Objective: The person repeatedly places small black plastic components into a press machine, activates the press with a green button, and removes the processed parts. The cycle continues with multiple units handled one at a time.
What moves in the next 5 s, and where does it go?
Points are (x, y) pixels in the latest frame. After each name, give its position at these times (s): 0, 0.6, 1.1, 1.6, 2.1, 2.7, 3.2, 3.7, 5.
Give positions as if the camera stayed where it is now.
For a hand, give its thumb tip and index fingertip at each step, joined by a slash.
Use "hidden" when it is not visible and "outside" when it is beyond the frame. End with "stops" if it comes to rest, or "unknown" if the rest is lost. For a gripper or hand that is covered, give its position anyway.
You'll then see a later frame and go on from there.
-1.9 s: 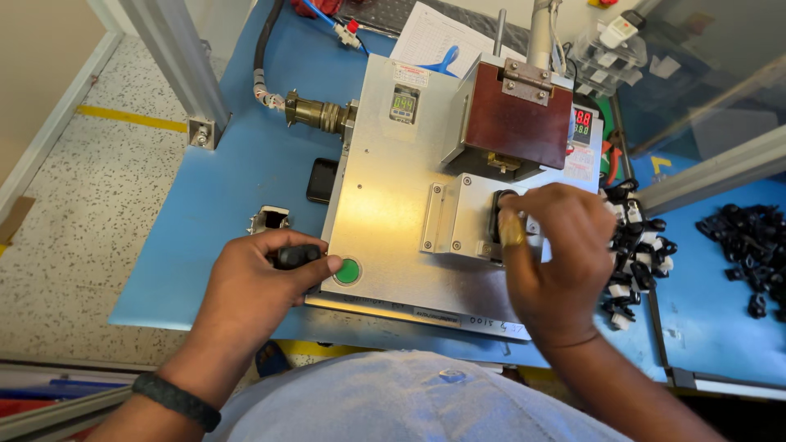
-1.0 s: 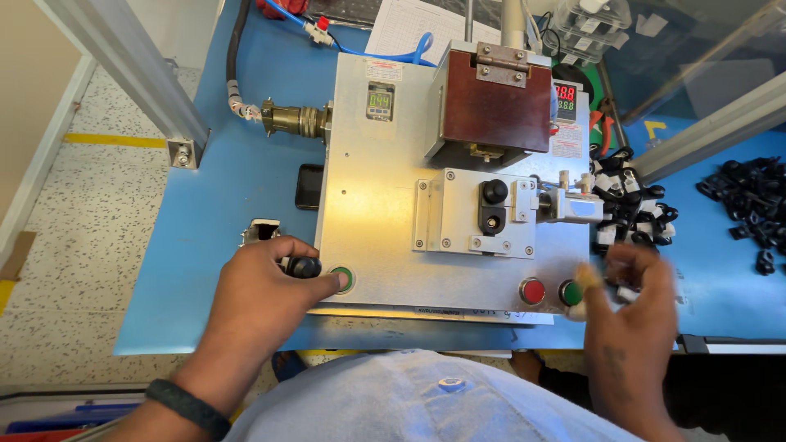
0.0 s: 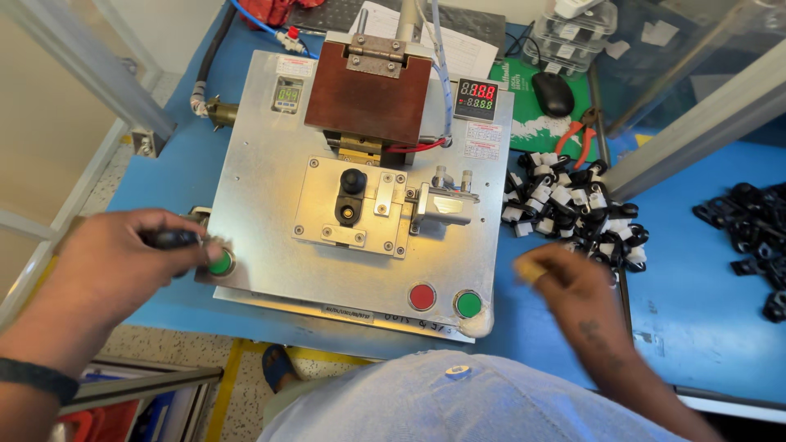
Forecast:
black plastic component with white tag: (169, 238) (315, 170) (114, 175) (129, 222) (159, 234) (91, 242) hidden hidden hidden
black plastic component with white tag: (351, 196) (345, 192) (179, 194) (184, 241) (191, 234) (132, 236) hidden hidden hidden
black plastic component with white tag: hidden (563, 193) (368, 194) (365, 200) (365, 200) (365, 200) (355, 195) (365, 195) (354, 198)
left hand: (218, 250)/(202, 246) (349, 191)/(338, 159) (171, 186)/(166, 172) (175, 237)/(175, 225) (218, 256)/(193, 233) (148, 249)/(127, 232) unknown
right hand: (523, 273)/(524, 269) (572, 194)/(570, 175) (329, 207)/(323, 172) (364, 272)/(368, 225) (472, 299)/(486, 298) (387, 219)/(395, 179) (314, 214)/(312, 197) (337, 192)/(330, 190) (463, 295)/(476, 289)

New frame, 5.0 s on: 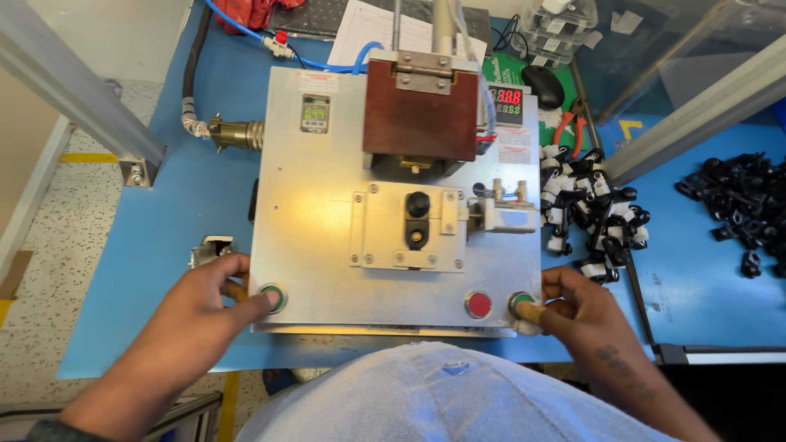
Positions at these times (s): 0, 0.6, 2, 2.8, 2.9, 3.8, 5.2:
black plastic component with white tag: (416, 220) (416, 220) (246, 285) (236, 288) (237, 289) (249, 293) (232, 292)
black plastic component with white tag: hidden hidden (442, 217) (424, 217) (424, 217) (430, 218) (415, 222)
left hand: (282, 292)/(272, 282) (365, 244)/(346, 199) (277, 296)/(280, 289) (283, 296)/(277, 288) (287, 305)/(273, 283) (288, 319)/(267, 271) (285, 297)/(277, 292)
right hand: (519, 303)/(524, 294) (627, 259)/(635, 264) (431, 237)/(448, 193) (526, 304)/(532, 287) (527, 287)/(542, 259) (410, 213)/(406, 212) (520, 307)/(528, 305)

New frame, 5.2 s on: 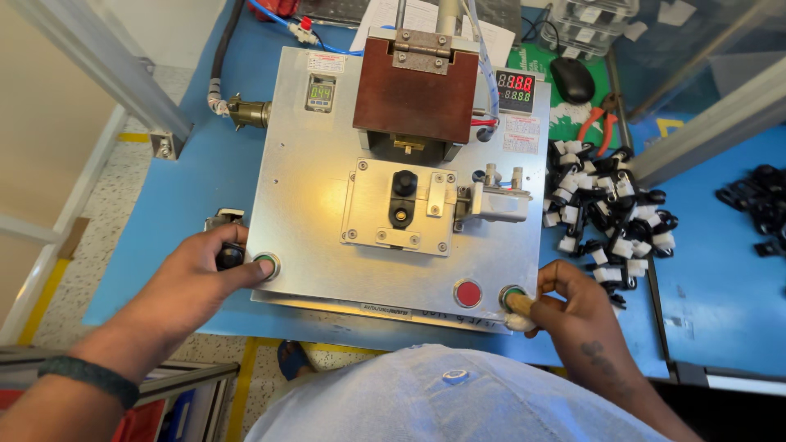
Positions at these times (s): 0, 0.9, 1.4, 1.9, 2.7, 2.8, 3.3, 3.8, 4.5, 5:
black plastic component with white tag: (230, 255) (341, 194) (294, 123) (215, 249) (220, 248) (222, 247) (206, 253) (147, 243) (207, 245) (210, 247)
black plastic component with white tag: (402, 199) (402, 199) (355, 129) hidden hidden hidden hidden (201, 228) (244, 245) (237, 248)
black plastic component with white tag: hidden hidden (467, 188) (435, 201) (414, 201) (414, 201) (402, 195) (397, 194) (405, 201) (405, 201)
left hand: (275, 263)/(270, 259) (393, 202)/(380, 159) (342, 130)/(326, 112) (249, 254)/(239, 237) (267, 260)/(263, 250) (267, 261)/(262, 248) (214, 237)/(224, 230) (194, 230)/(199, 235) (251, 267)/(251, 251) (268, 265)/(257, 262)
right hand: (512, 298)/(523, 297) (546, 209)/(550, 179) (481, 188)/(472, 146) (387, 189)/(394, 163) (514, 306)/(516, 292) (510, 298)/(511, 288) (377, 215)/(367, 178) (384, 190)/(373, 179) (480, 237)/(492, 225) (508, 301)/(514, 293)

